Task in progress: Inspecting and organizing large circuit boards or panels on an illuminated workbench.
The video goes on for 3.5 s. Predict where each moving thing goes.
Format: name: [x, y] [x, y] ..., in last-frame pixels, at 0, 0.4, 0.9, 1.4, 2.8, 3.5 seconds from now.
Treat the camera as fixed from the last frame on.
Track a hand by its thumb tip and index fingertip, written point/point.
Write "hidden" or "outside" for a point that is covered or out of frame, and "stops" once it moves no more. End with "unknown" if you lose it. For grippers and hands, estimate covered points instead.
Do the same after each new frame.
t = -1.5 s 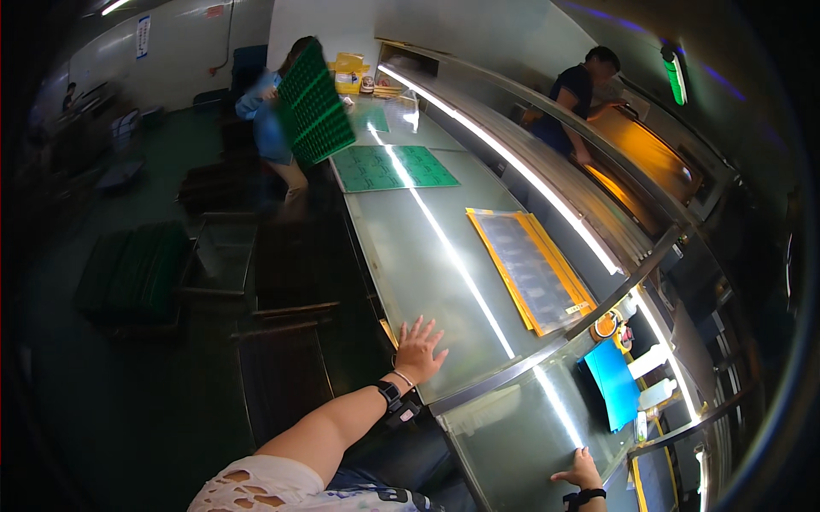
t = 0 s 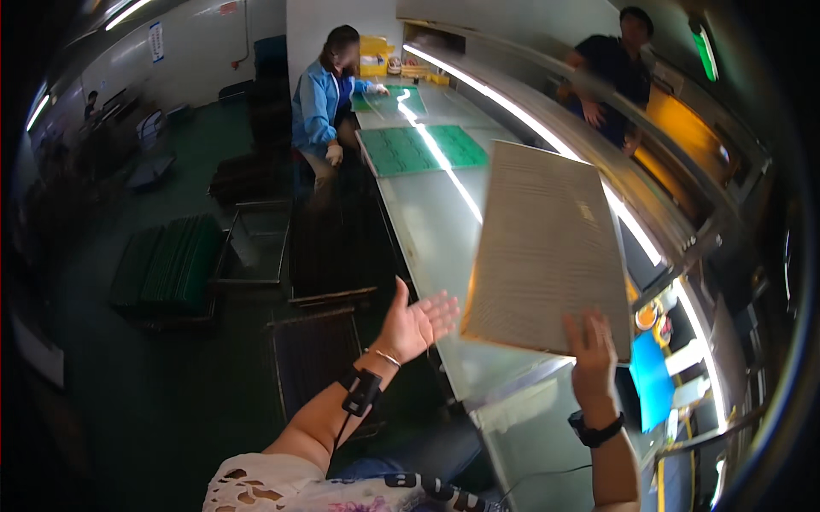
large white circuit panel with copper edges: [545, 252] [454, 331] [453, 331] [452, 333] [369, 284] [438, 310]
left hand: [402, 285]/[449, 298] [389, 345]/[425, 349] [378, 348]/[426, 356] [378, 348]/[426, 357] [312, 343]/[319, 330] [364, 329]/[413, 325]
right hand: [585, 345]/[569, 317] [424, 429]/[427, 404] [415, 426]/[415, 414] [409, 435]/[417, 416] [612, 358]/[610, 357] [406, 414]/[402, 384]

